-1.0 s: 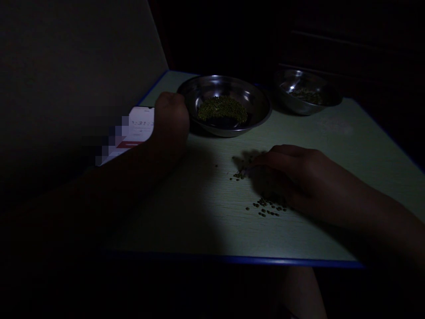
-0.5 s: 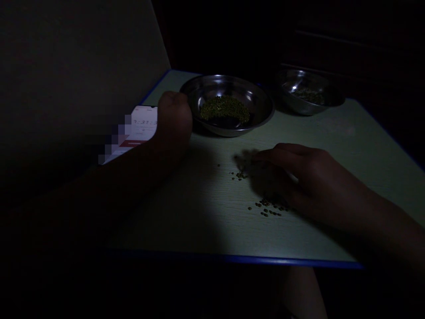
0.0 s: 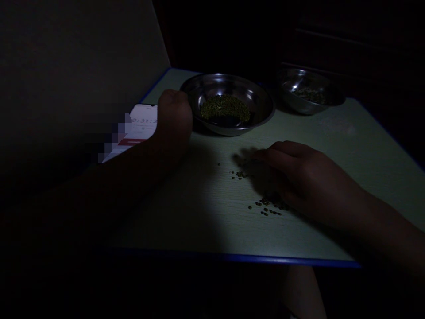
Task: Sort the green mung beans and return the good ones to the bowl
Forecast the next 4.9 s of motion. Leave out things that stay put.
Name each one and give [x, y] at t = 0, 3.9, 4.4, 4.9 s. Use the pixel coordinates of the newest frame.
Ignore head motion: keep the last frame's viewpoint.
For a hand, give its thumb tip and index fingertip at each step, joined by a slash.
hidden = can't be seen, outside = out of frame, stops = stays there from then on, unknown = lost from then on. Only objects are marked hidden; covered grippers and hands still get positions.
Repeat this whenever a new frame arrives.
small clear plastic scoop: [252, 159] [273, 160] [268, 155] [266, 156]
right hand: [276, 175]/[252, 163] [289, 165]/[270, 163] [283, 163]/[266, 159] [279, 165]/[263, 160]

